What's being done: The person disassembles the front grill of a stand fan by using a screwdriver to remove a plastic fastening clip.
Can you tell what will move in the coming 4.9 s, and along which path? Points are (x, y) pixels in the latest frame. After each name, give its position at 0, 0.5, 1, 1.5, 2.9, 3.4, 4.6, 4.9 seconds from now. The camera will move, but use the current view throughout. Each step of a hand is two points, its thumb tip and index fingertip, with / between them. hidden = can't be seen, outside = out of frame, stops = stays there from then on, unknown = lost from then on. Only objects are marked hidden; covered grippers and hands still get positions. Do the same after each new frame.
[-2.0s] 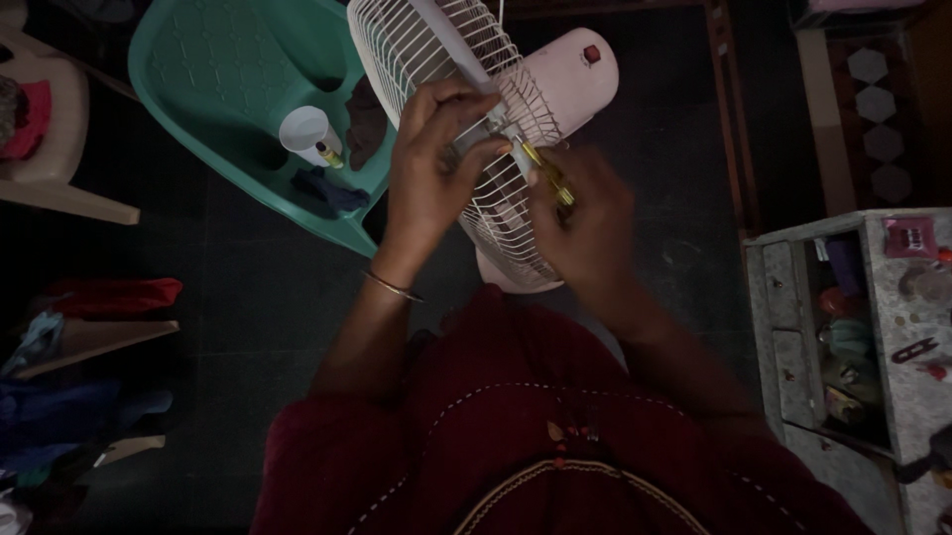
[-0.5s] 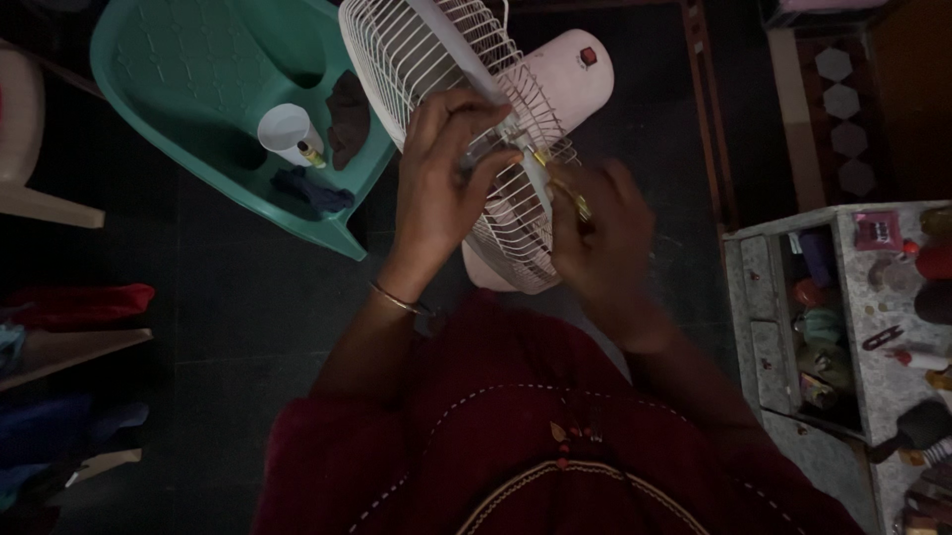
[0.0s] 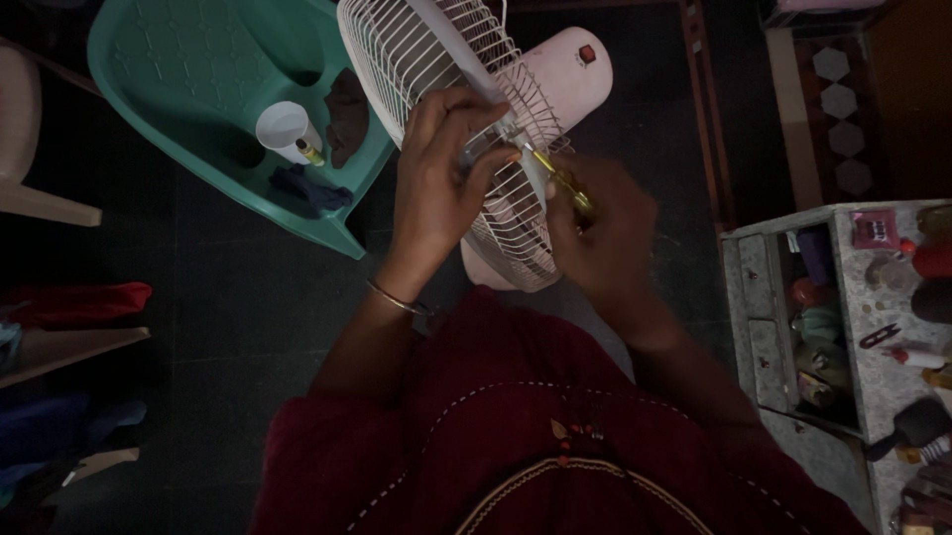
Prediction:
pale pink stand fan with wire grill: (494, 125) (497, 124) (495, 131) (500, 135) (574, 127) (598, 138) stops
yellow screwdriver: (564, 181) (554, 173) (559, 159) (545, 157) (609, 164) (622, 149) (660, 196) (664, 191)
left hand: (515, 155)/(501, 108) (518, 152)/(504, 104) (487, 148)/(507, 101) (503, 134)/(522, 124) (539, 87)/(558, 59) (599, 132)/(616, 97) (606, 174)/(628, 130) (606, 173)/(631, 132)
right hand: (554, 185)/(555, 160) (564, 186)/(554, 171) (527, 169)/(538, 135) (523, 153)/(538, 152) (591, 160)/(612, 131) (596, 141)/(617, 127) (614, 182)/(643, 149) (612, 190)/(664, 159)

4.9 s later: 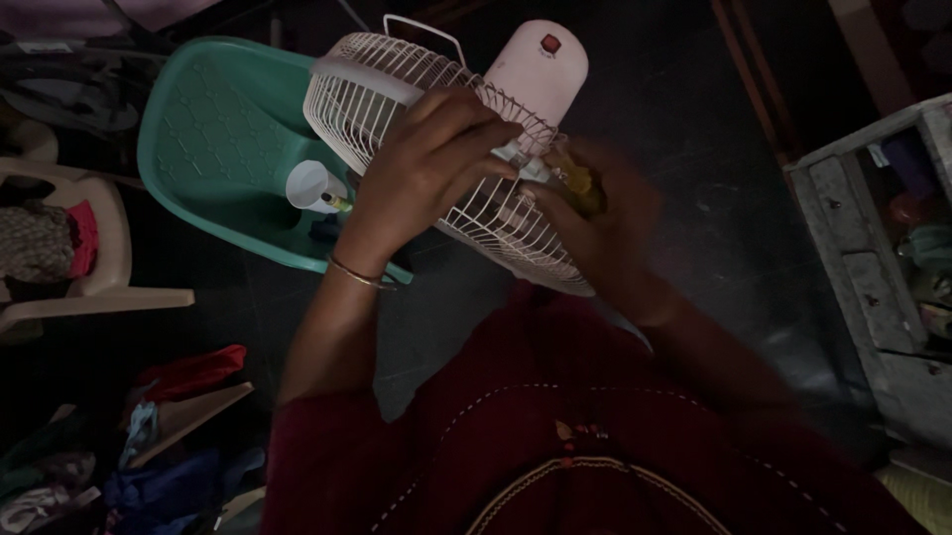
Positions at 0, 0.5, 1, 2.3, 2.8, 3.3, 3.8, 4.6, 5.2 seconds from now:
pale pink stand fan with wire grill: (486, 152) (483, 155) (480, 151) (498, 165) (504, 165) (507, 169) (494, 165) (477, 157) (476, 155)
yellow screwdriver: (576, 178) (579, 178) (570, 185) (475, 167) (472, 166) (469, 168) (489, 172) (488, 178) (483, 181)
left hand: (510, 176)/(515, 130) (510, 186)/(517, 136) (491, 163)/(498, 136) (406, 147)/(401, 118) (415, 148)/(408, 123) (419, 154)/(410, 126) (429, 155)/(424, 129) (443, 163)/(436, 132) (443, 164)/(439, 133)
right hand: (524, 190)/(562, 146) (526, 198)/(549, 162) (552, 201)/(547, 157) (474, 186)/(481, 166) (479, 187)/(481, 166) (476, 191)/(475, 170) (488, 191)/(495, 164) (486, 196)/(504, 181) (487, 205)/(496, 188)

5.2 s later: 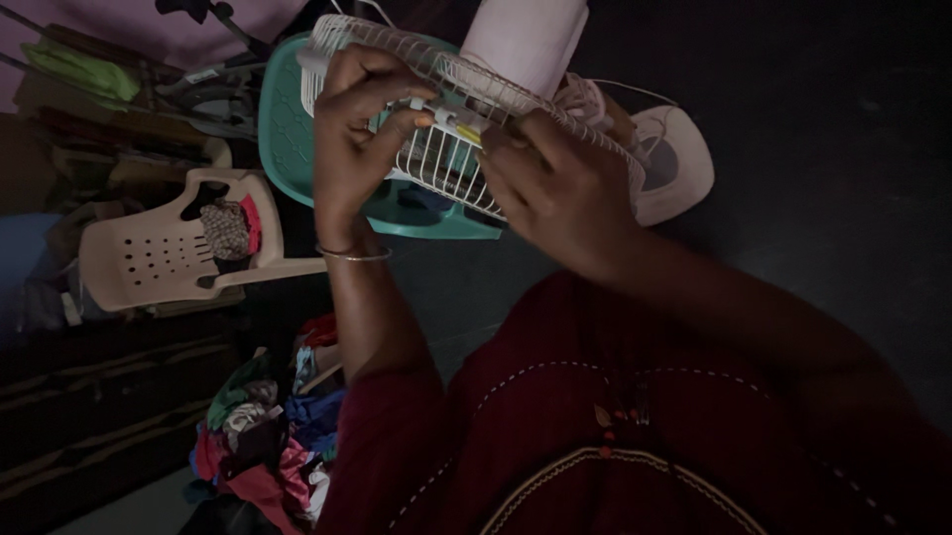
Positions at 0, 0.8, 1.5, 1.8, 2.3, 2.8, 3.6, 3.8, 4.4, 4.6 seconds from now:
yellow screwdriver: (476, 137) (482, 136) (481, 126) (497, 137) (480, 127) (490, 135) (487, 130) (495, 142) (488, 135) (500, 143)
right hand: (486, 162)/(489, 142) (488, 159)/(488, 127) (500, 152)/(492, 127) (507, 166)/(507, 121) (504, 145)/(491, 120) (499, 149)/(494, 118) (507, 155)/(498, 118) (503, 164)/(496, 126) (501, 161)/(494, 125) (513, 172)/(503, 125)

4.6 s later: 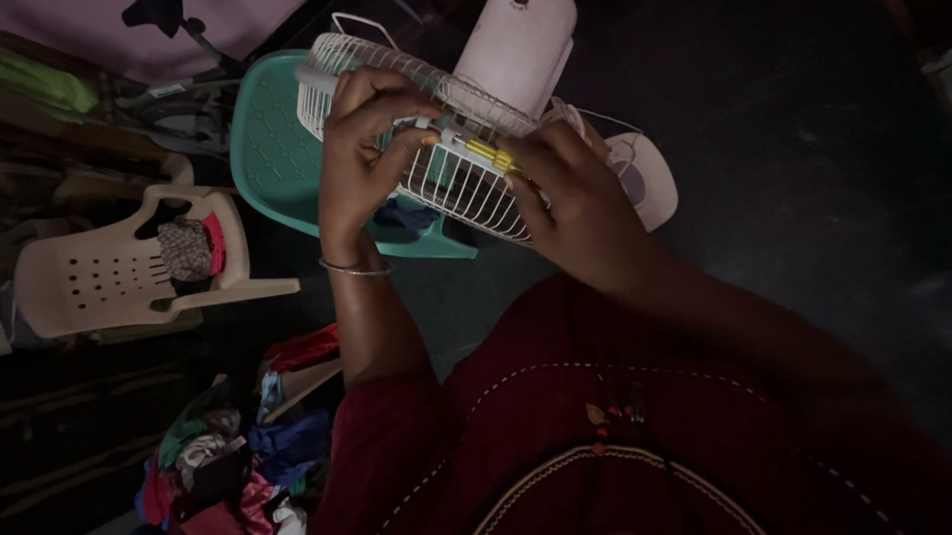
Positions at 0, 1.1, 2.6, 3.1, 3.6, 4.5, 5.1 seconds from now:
right hand: (508, 183)/(500, 140) (504, 179)/(498, 147) (493, 176)/(500, 156) (502, 169)/(498, 146) (506, 170)/(487, 146) (497, 175)/(506, 154) (506, 176)/(503, 159)

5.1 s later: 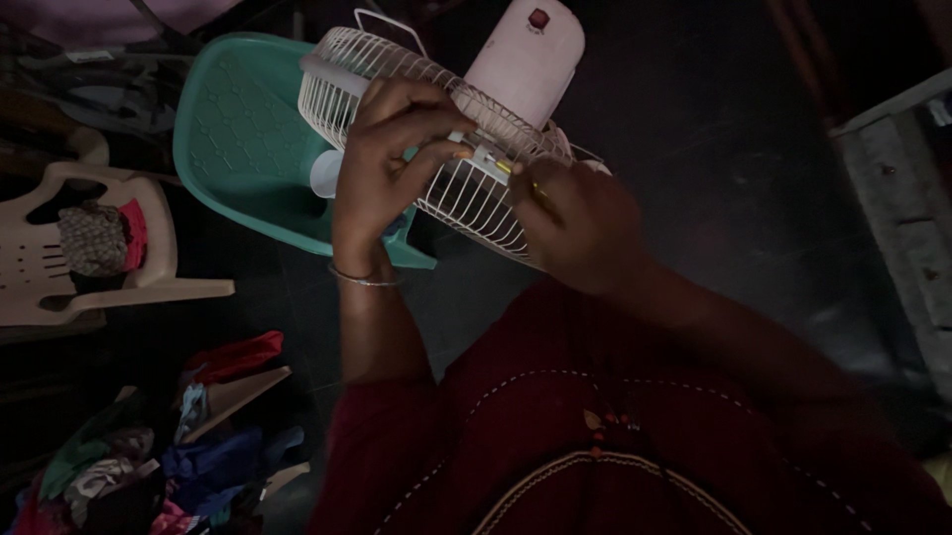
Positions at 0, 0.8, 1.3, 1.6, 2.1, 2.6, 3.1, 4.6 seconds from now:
yellow screwdriver: (516, 171) (510, 169) (511, 164) (531, 186) (511, 173) (532, 171) (507, 174) (512, 176)
left hand: (472, 154)/(468, 124) (470, 154)/(470, 119) (472, 153)/(472, 125) (473, 154)/(473, 129) (473, 152)/(469, 129) (469, 157)/(471, 132) (464, 159)/(466, 130) (443, 123)/(443, 105)
right hand: (516, 192)/(517, 176) (509, 192)/(519, 165) (523, 179)/(519, 162) (515, 193)/(524, 175) (517, 192)/(519, 183) (498, 193)/(511, 149) (482, 173)/(495, 151) (502, 187)/(498, 153)

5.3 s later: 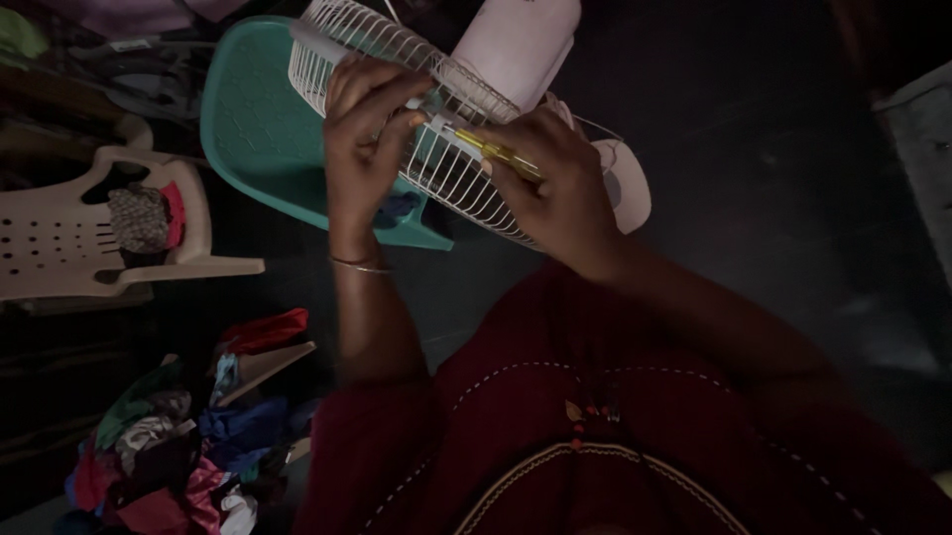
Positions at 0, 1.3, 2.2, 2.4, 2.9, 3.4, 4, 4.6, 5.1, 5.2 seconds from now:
pale pink stand fan with wire grill: (469, 104) (473, 106) (472, 110) (473, 110) (473, 112) (474, 111) (474, 119) (447, 133) (432, 133) (435, 137)
yellow screwdriver: (498, 153) (491, 157) (479, 148) (476, 153) (499, 163) (490, 162) (531, 150) (496, 151) stops
left hand: (427, 112)/(426, 86) (440, 139)/(437, 117) (445, 138)/(431, 102) (447, 140)/(434, 109) (443, 151)/(439, 109) (452, 159)/(441, 127) (457, 153)/(401, 95) (434, 145)/(374, 98) (426, 149)/(356, 99) (426, 153)/(361, 102)
right hand: (487, 163)/(477, 127) (484, 166)/(476, 136) (489, 161)/(468, 137) (486, 170)/(472, 129) (487, 172)/(483, 151) (477, 172)/(474, 147) (502, 161)/(507, 131) (475, 172)/(481, 144) stops

